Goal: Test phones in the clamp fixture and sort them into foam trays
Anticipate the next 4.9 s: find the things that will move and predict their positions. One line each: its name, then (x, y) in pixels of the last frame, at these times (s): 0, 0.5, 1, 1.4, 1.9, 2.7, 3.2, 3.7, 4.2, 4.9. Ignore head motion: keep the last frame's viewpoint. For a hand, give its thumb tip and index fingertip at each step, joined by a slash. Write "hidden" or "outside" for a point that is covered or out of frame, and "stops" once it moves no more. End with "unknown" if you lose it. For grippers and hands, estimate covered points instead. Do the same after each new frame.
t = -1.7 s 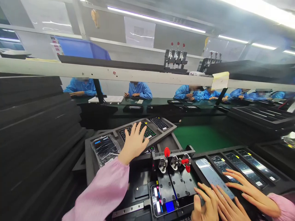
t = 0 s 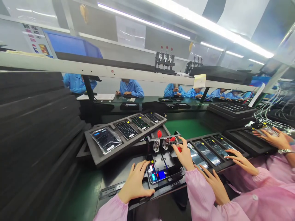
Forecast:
smartphone with lit test screen: (159, 171) (134, 181) (115, 188) (114, 189) (114, 189) (114, 189) (113, 189) (108, 186) (156, 113) (152, 124)
black foam tray holding four phones: (127, 132) (127, 132) (127, 132) (127, 132) (127, 132) (127, 132) (127, 132) (127, 128) (122, 123) hidden
black sliding fixture plate: (161, 177) (135, 187) (115, 193) (111, 193) stops
red-handled toggle clamp lever: (179, 148) (181, 139) stops
left hand: (152, 191)/(151, 162) (117, 202)/(120, 171) (100, 170)/(103, 164) (102, 165)/(103, 163) (101, 161)/(104, 159) (99, 174)/(100, 170) (100, 168)/(101, 163) (99, 145)/(101, 144) (95, 141)/(97, 138) unknown
right hand: (176, 145)/(178, 137) (145, 198)/(141, 185) (138, 174)/(134, 169) (135, 179)/(126, 166) (134, 178)/(128, 159) (135, 178)/(125, 166) (130, 178)/(125, 162) (109, 205)/(99, 171) (157, 123)/(157, 106) unknown

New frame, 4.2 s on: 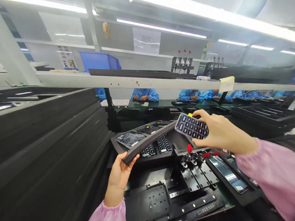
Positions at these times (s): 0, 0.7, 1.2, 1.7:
smartphone with lit test screen: (192, 127) (183, 138) (179, 143) hidden
black foam tray holding four phones: (147, 133) hidden hidden (153, 138)

